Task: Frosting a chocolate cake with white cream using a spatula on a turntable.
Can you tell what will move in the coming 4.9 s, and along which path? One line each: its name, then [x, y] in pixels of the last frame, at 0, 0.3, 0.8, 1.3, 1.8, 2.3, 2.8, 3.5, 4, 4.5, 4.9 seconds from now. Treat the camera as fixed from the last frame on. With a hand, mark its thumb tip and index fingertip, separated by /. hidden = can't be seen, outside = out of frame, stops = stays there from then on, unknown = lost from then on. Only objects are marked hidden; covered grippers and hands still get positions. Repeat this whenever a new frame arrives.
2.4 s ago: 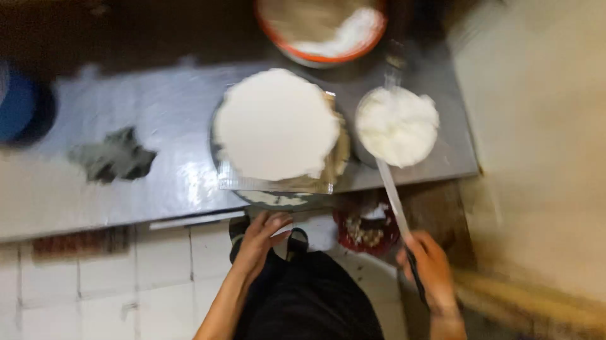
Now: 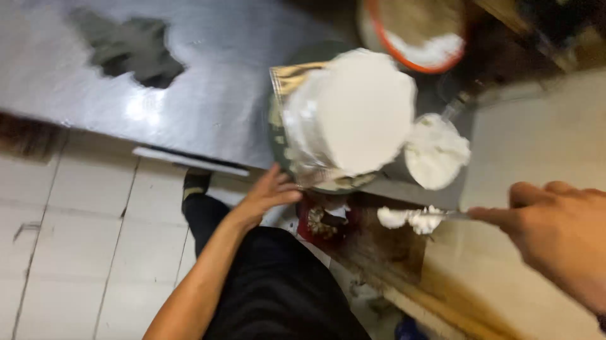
long metal spatula with black handle: [469, 215] [477, 230] [490, 253] [415, 87] [361, 98] [379, 112] [380, 114] [384, 118] [389, 117] [402, 118] [396, 118]
white frosted cake on square foil board: [352, 118] [352, 128] [331, 115] [360, 104] [350, 93] [357, 89] [362, 91] [358, 90] [357, 88] [361, 88] [356, 86]
round gray-green turntable with chipped paint: [329, 127] [335, 132] [317, 121] [336, 113] [335, 106] [338, 103] [339, 101] [334, 101] [333, 101] [335, 99] [330, 97]
left hand: [295, 194]/[278, 163] [294, 197]/[276, 168] [285, 199]/[278, 175] [312, 197]/[299, 170] [298, 156]/[305, 150] [317, 178]/[319, 165] [291, 147]/[294, 141] [308, 165]/[313, 154] [303, 158]/[306, 153] [292, 146]/[292, 137] [270, 126]/[276, 116]
right hand: [520, 236]/[491, 219] [469, 259]/[476, 237] [502, 294]/[504, 262] [441, 102]/[418, 76] [346, 119]/[339, 91] [375, 134]/[368, 109] [378, 131]/[362, 103] [382, 134]/[372, 111] [401, 130]/[377, 99] [466, 101]/[441, 72] [429, 121]/[407, 94]

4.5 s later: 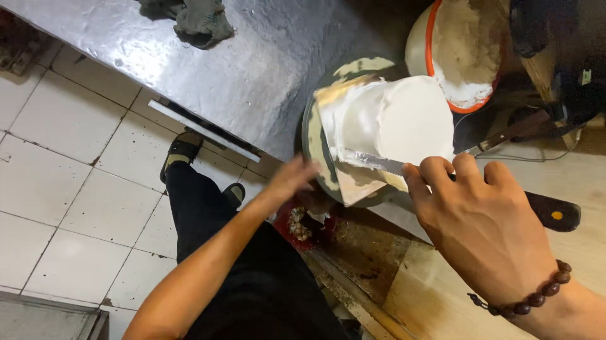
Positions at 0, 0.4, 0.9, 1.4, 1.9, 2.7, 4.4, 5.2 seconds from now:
long metal spatula with black handle: [445, 180] [445, 181] [442, 187] [444, 188] [447, 188] [447, 192] [421, 287] [417, 235]
white frosted cake on square foil board: [394, 129] [392, 128] [390, 130] [389, 128] [391, 127] [392, 130] [382, 144] [362, 126]
round gray-green turntable with chipped paint: [365, 131] [363, 129] [360, 131] [361, 132] [361, 130] [361, 131] [360, 147] [350, 138]
left hand: [315, 165]/[311, 154] [301, 142]/[305, 131] [304, 148]/[304, 142] [307, 154]/[310, 146] [310, 161]/[312, 150] [309, 163]/[308, 154] [288, 184]/[283, 150] [275, 187]/[268, 166]
right hand: [514, 187]/[498, 153] [478, 196]/[463, 164] [440, 206]/[422, 168] [442, 206]/[417, 168] [444, 206]/[420, 171] [443, 208]/[421, 173] [440, 318]/[432, 295] [404, 248]/[418, 237]

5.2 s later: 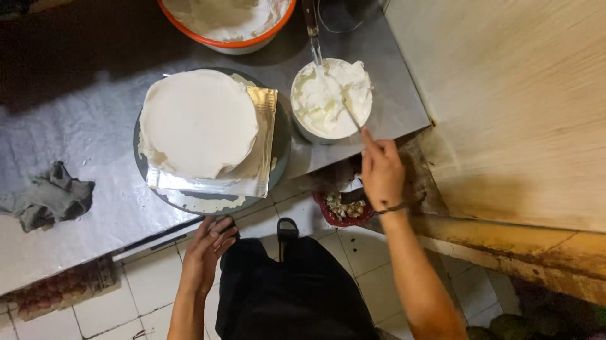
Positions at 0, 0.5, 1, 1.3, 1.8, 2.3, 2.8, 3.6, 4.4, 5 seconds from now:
long metal spatula with black handle: [362, 131] [401, 180] [361, 206] [327, 182] [303, 164] [296, 205] [282, 218] [351, 211] [299, 212] [288, 215]
white frosted cake on square foil board: [202, 129] [202, 129] [188, 139] [197, 133] [194, 131] [191, 130] [188, 127] [211, 130] [216, 130] [216, 125]
round gray-green turntable with chipped paint: [212, 144] [212, 144] [200, 151] [201, 148] [199, 144] [194, 146] [192, 145] [211, 146] [219, 143] [216, 138]
left hand: [214, 232]/[211, 215] [214, 239]/[215, 223] [186, 225]/[197, 220] [140, 218]/[161, 199] [134, 213]/[155, 195] [158, 225]/[184, 203] [153, 230]/[179, 205] [152, 212]/[175, 197] [164, 204]/[188, 195] [191, 208]/[209, 197]
right hand: [364, 153]/[363, 132] [420, 209]/[411, 183] [372, 210]/[369, 217] [340, 195]/[341, 186] [309, 173]/[310, 160] [304, 212]/[305, 199] [294, 229]/[294, 216] [359, 237]/[361, 214] [308, 225]/[311, 213] [298, 231]/[302, 221]

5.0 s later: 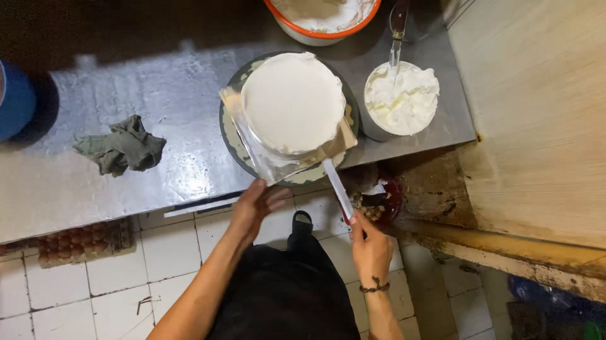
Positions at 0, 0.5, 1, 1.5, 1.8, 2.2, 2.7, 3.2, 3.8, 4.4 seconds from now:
long metal spatula with black handle: [345, 202] [322, 214] [414, 161] [387, 185] [371, 160] [361, 163] [358, 184] [339, 202] [323, 214] [397, 172]
white frosted cake on square foil board: [292, 110] [295, 113] [295, 114] [303, 119] [299, 119] [298, 118] [294, 112] [292, 109] [294, 110] [288, 115]
round gray-green turntable with chipped paint: [289, 121] [290, 122] [290, 124] [299, 128] [293, 130] [293, 130] [289, 127] [288, 124] [290, 124] [285, 127]
left hand: [261, 179]/[271, 174] [299, 196]/[307, 189] [278, 205]/[282, 191] [247, 175]/[254, 165] [244, 174]/[232, 155] [241, 170]/[233, 157] [239, 166]/[243, 158] [278, 188]/[281, 180] [289, 199]/[290, 183] [274, 194]/[280, 190]
right hand: [354, 217]/[356, 210] [335, 232]/[336, 225] [406, 198]/[417, 175] [365, 205]/[370, 197] [342, 183]/[344, 177] [346, 184]/[349, 181] [367, 204]/[368, 201] [351, 219]/[353, 215] [338, 230]/[338, 224] [394, 214]/[402, 187]

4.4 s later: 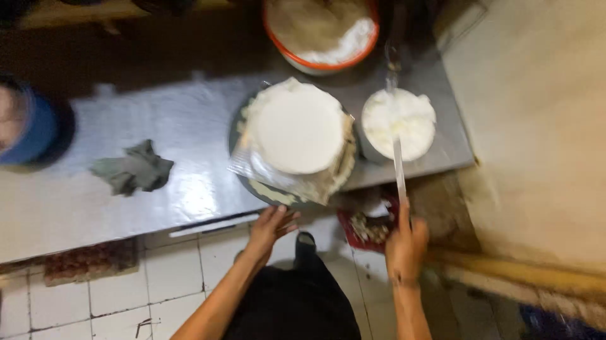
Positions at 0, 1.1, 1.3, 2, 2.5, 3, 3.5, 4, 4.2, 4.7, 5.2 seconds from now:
long metal spatula with black handle: [401, 189] [358, 162] [348, 162] [408, 158] [425, 217] [365, 169] [347, 167] [348, 194] [414, 170] [424, 223] [364, 170]
left hand: [282, 209]/[287, 205] [258, 196]/[263, 194] [257, 197]/[263, 192] [260, 201]/[269, 200] [237, 184]/[245, 180] [252, 188]/[255, 181] [253, 188]/[257, 181] [252, 189]/[257, 184] [253, 192]/[260, 190] [235, 179]/[241, 176] [250, 187]/[252, 179]
right hand: [400, 230]/[407, 203] [363, 198]/[362, 168] [354, 201]/[354, 170] [406, 189]/[415, 166] [425, 259]/[430, 227] [369, 206]/[372, 177] [349, 206]/[352, 176] [359, 223]/[359, 196] [400, 196]/[410, 174] [419, 261]/[423, 229] [364, 205]/[369, 176]

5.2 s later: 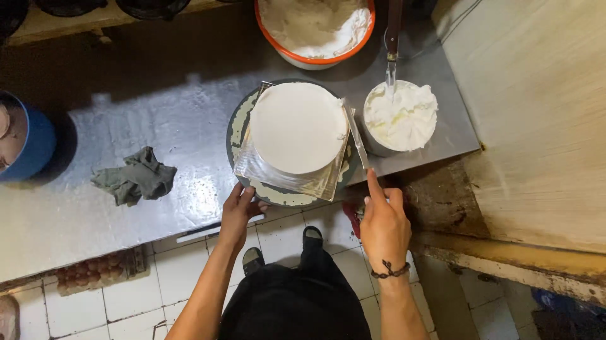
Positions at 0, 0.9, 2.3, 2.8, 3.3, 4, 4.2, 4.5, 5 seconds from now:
long metal spatula with black handle: [365, 164] [343, 163] [375, 172] [353, 165] [329, 179] [390, 184] [404, 161] [404, 203] [375, 175]
left hand: [251, 187]/[252, 179] [250, 188]/[253, 180] [246, 184]/[249, 176] [247, 185]/[249, 176] [247, 188]/[252, 182] [237, 202]/[242, 195] [242, 201]/[251, 197] [254, 200]/[258, 202] [247, 184]/[245, 173]
right hand: [368, 201]/[371, 171] [348, 205]/[350, 173] [376, 212]/[380, 182] [354, 204]/[358, 173] [333, 219]/[329, 189] [392, 209]/[400, 189] [399, 190]/[408, 168] [406, 241]/[409, 213] [377, 217]/[383, 187]

